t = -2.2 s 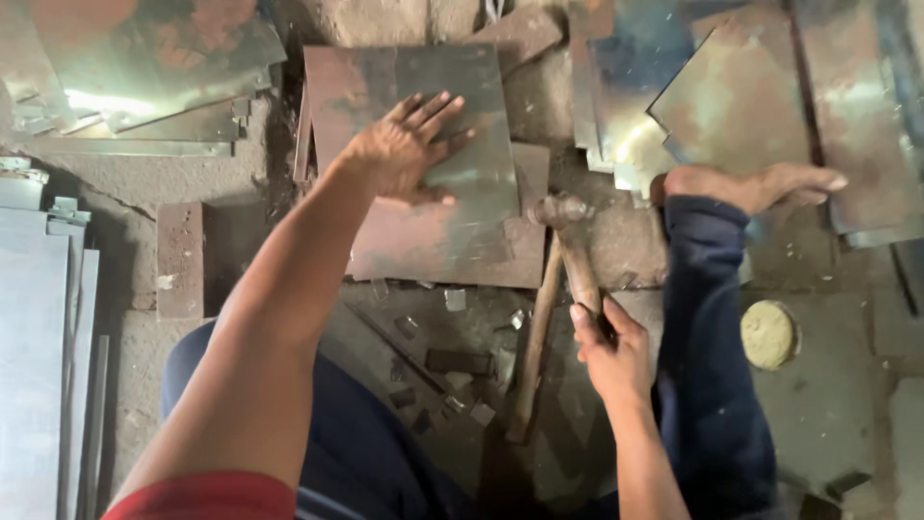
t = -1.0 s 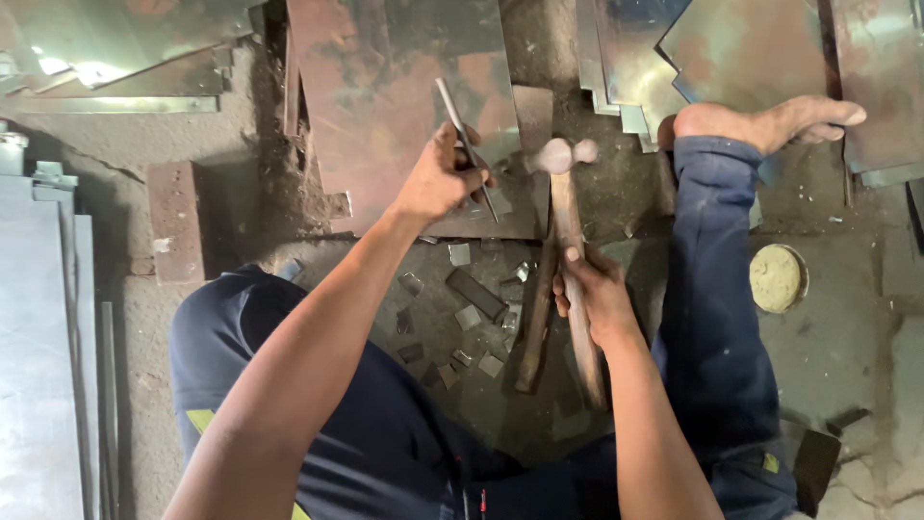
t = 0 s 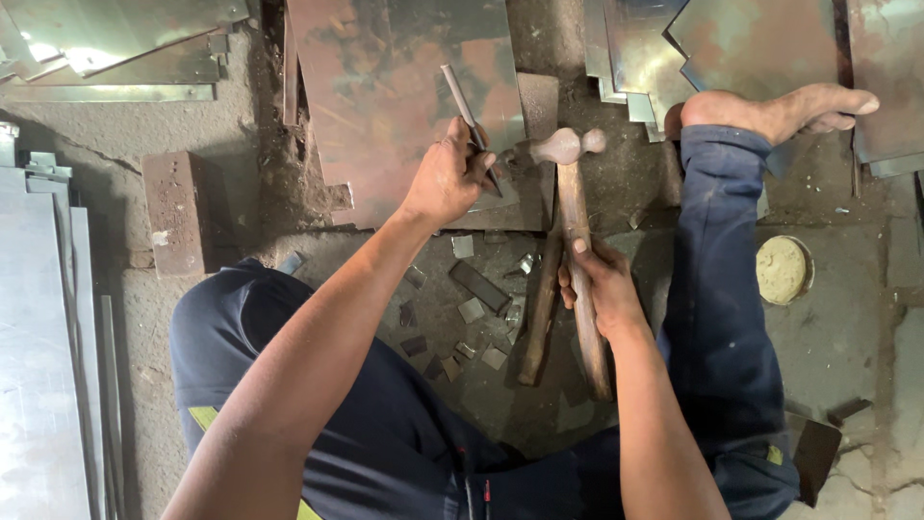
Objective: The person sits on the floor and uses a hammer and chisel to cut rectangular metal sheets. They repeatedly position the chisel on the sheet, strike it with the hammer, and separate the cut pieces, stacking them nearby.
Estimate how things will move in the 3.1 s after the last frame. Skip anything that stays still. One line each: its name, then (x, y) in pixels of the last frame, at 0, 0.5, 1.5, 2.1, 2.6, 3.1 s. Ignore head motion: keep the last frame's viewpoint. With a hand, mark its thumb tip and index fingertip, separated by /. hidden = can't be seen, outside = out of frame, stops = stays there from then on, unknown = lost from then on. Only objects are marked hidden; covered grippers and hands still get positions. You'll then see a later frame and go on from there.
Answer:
ball-peen hammer with wooden handle: (573, 220) (670, 237) (523, 228) (465, 228) (495, 233) (568, 229)
thin steel chisel: (471, 129) (521, 181) (380, 82) (390, 82) (380, 80) (342, 75)
notched rusty green metal sheet: (409, 98) (409, 98) (461, 83) (464, 74) (456, 76) (429, 85)
left hand: (488, 154)/(479, 143) (507, 199)/(508, 176) (402, 124)/(370, 110) (412, 124)/(384, 101) (398, 122)/(369, 98) (369, 111)/(340, 107)
right hand: (575, 240)/(563, 246) (655, 307)/(656, 291) (538, 274)/(555, 242) (479, 267)/(496, 229) (506, 280)/(511, 260) (570, 267)/(571, 254)

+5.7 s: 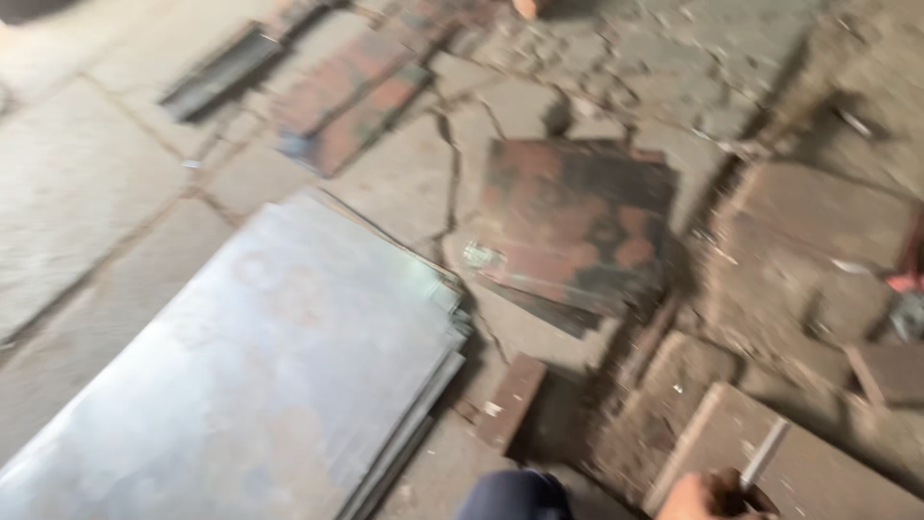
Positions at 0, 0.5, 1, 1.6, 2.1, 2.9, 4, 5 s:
thin steel chisel: (759, 459) hidden hidden hidden hidden hidden (671, 404) (691, 406)
rusty brown rectangular metal sheet: hidden (744, 366) (755, 425) (745, 385) (748, 382) (742, 383) (767, 447) (776, 455)
left hand: (764, 503)/(752, 515) (704, 402)/(689, 408) (695, 415)/(680, 396) (689, 428)/(659, 401) (692, 432)/(664, 414) (703, 441)/(671, 417) (681, 446)/(656, 427) (701, 448)/(681, 430)

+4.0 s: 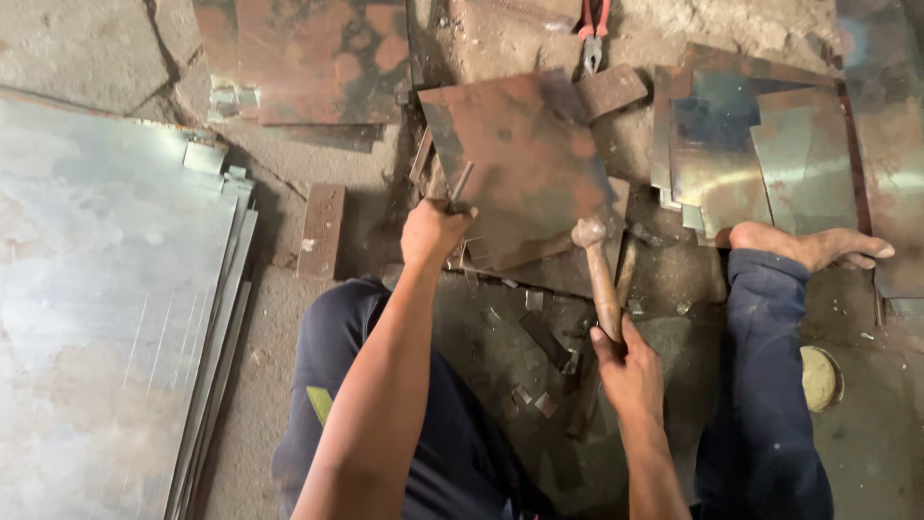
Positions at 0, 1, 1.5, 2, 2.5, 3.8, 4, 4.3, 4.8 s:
ball-peen hammer with wooden handle: (603, 289) (523, 289) (555, 294) (527, 294) (577, 282) (595, 297) (596, 300) (605, 310) (627, 314)
thin steel chisel: (458, 188) (469, 186) (457, 173) (458, 177) (438, 201) hidden hidden (492, 383) (492, 383)
rusty brown rectangular metal sheet: (517, 170) (528, 179) (522, 158) (521, 156) (469, 163) (481, 177) stops
thick dark flat chisel: (544, 339) (544, 339) (544, 339) (544, 339) (544, 339) (536, 284) (538, 211) (548, 213) (555, 224)
left hand: (473, 216)/(454, 213) (488, 214)/(473, 210) (482, 192)/(464, 188) (481, 200)/(464, 197) (472, 207)/(462, 215) (554, 273)/(538, 276) (543, 224)/(543, 214) (542, 237)/(535, 223) (550, 246)/(542, 227)
right hand: (593, 331)/(622, 312) (526, 335)/(540, 303) (553, 338)/(563, 316) (529, 338)/(541, 312) (567, 326)/(589, 310) (589, 327)/(601, 310) (590, 336)/(593, 315) (599, 346)/(601, 328) (634, 339)/(617, 338)

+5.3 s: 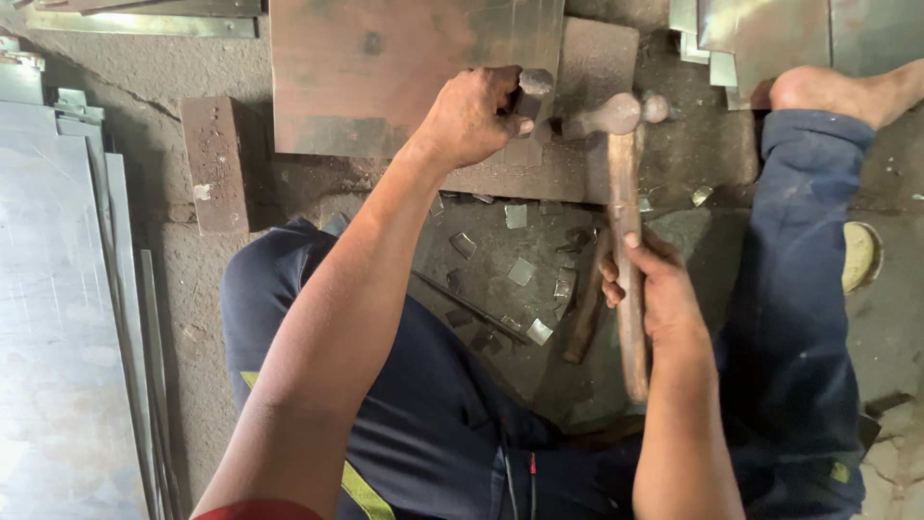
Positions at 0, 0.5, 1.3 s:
ball-peen hammer with wooden handle: (624, 202) outside (712, 264)
right hand: (625, 237)/(611, 231) (915, 365)/outside (685, 313)/(682, 308)

